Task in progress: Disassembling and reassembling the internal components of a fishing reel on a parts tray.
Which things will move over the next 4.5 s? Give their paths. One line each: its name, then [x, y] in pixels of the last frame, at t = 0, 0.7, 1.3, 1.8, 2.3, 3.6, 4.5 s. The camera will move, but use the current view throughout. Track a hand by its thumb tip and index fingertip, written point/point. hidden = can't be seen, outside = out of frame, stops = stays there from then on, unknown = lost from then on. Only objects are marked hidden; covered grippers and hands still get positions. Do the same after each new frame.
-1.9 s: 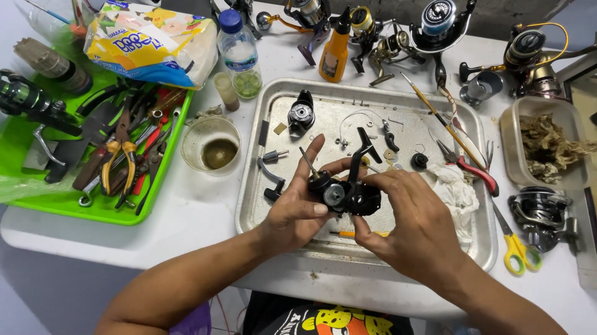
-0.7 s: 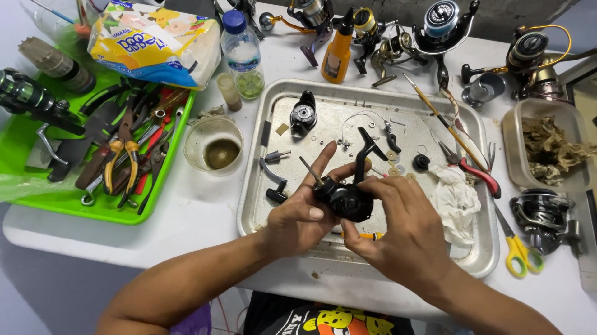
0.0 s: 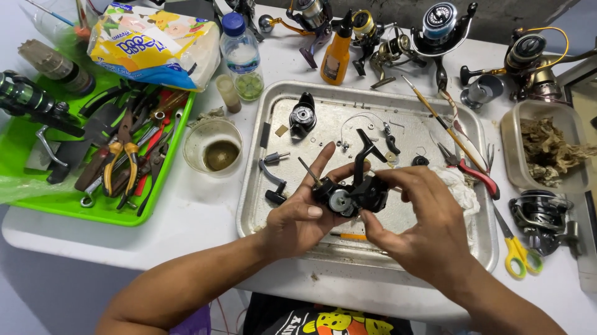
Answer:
black fishing reel body: [340, 195] [339, 197] [339, 195] [338, 205] [339, 184] [273, 134] [274, 134]
black reel side cover: [370, 195] [349, 204] [348, 202] [347, 212] [347, 191] [283, 144] [284, 143]
left hand: [320, 213]/[335, 144] [323, 213]/[336, 144] [338, 211]/[332, 141] [333, 225]/[335, 143] [338, 195]/[352, 159] [275, 139]/[283, 108] [274, 136]/[283, 106]
right hand: [363, 213]/[380, 173] [340, 218]/[357, 188] [343, 223]/[372, 191] [344, 227]/[345, 220] [344, 209]/[351, 204] [288, 227]/[287, 220] [289, 238]/[283, 239]

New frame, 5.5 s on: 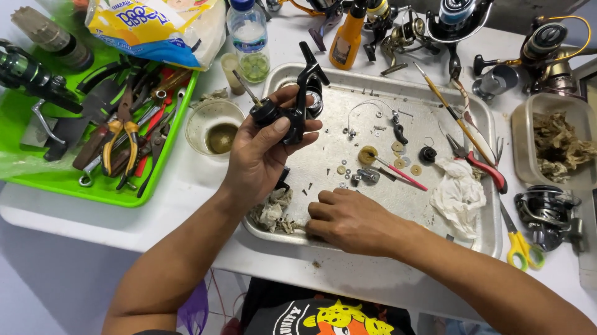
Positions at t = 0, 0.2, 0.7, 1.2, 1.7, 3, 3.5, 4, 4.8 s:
black fishing reel body: [284, 117] [283, 117] [285, 117] [285, 118] [292, 124] [342, 171] [339, 171] [340, 176] [339, 179]
black reel side cover: [294, 128] [293, 127] [294, 127] [294, 127] [301, 134] [350, 178] [348, 177] [350, 181] [348, 186]
left hand: [284, 120]/[294, 89] [285, 121]/[295, 90] [285, 122]/[296, 91] [286, 122]/[296, 89] [292, 130]/[303, 97] [343, 192]/[355, 142] [345, 195]/[349, 131] [347, 199]/[351, 131] [346, 201]/[358, 145]
right hand: [311, 228]/[311, 228] [307, 228]/[310, 228] [316, 233]/[317, 226] [317, 237]/[316, 234] [322, 232]/[321, 228] [367, 183]/[364, 174] [361, 175]/[358, 170] [365, 179]/[363, 175] [356, 180]/[367, 175]

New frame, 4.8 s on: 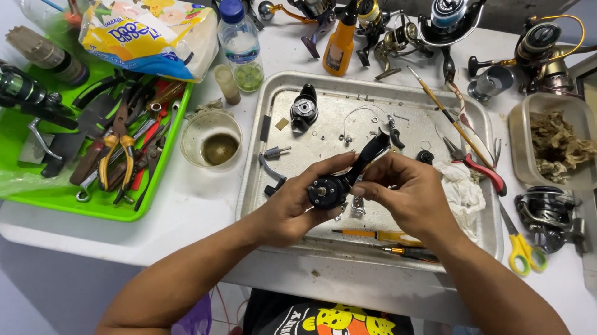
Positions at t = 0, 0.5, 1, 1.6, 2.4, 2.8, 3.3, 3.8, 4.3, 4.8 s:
black fishing reel body: [333, 189] [332, 177] [320, 165] [291, 146] [307, 158] [313, 167] [315, 164] [297, 147] [290, 143] [307, 156]
black reel side cover: [342, 195] [341, 185] [328, 171] [300, 152] [315, 163] [321, 171] [322, 169] [306, 152] [299, 149] [315, 160]
left hand: [340, 211]/[351, 154] [335, 197]/[347, 145] [320, 186]/[330, 126] [292, 162]/[291, 98] [310, 180]/[314, 113] [319, 188]/[321, 123] [320, 184]/[328, 129] [300, 162]/[301, 106] [281, 153]/[293, 104] [309, 182]/[304, 115]
right hand: [351, 189]/[362, 183] [355, 180]/[370, 184] [366, 160]/[373, 179] [312, 190]/[310, 184] [342, 192]/[347, 186] [340, 189]/[343, 180] [335, 187]/[347, 179] [344, 168]/[346, 167] [323, 178]/[328, 169] [323, 179]/[327, 171]

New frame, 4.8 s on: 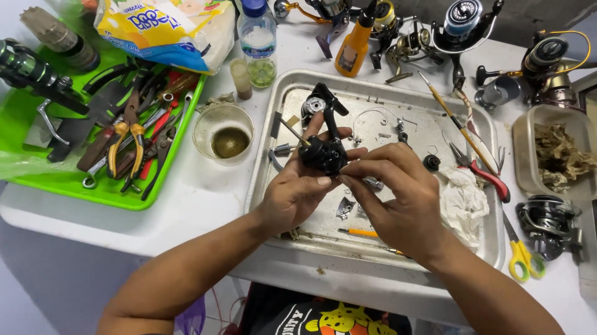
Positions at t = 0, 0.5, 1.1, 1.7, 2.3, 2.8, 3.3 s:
black fishing reel body: [325, 154] [322, 154] [300, 133] [304, 138] [314, 146] [330, 160] [330, 163]
black reel side cover: [332, 159] [332, 157] [310, 139] [313, 143] [322, 150] [339, 166] [339, 167]
left hand: [326, 180]/[322, 114] [332, 177]/[323, 118] [303, 169]/[296, 97] [308, 166]/[300, 99] [314, 171]/[313, 106] [329, 177]/[325, 119] [330, 180]/[329, 122]
right hand: [342, 177]/[347, 170] [333, 162]/[334, 163] [344, 167]/[338, 164] [330, 205]/[330, 200] [362, 190]/[355, 169] [348, 190]/[356, 183] [344, 183]/[347, 180]

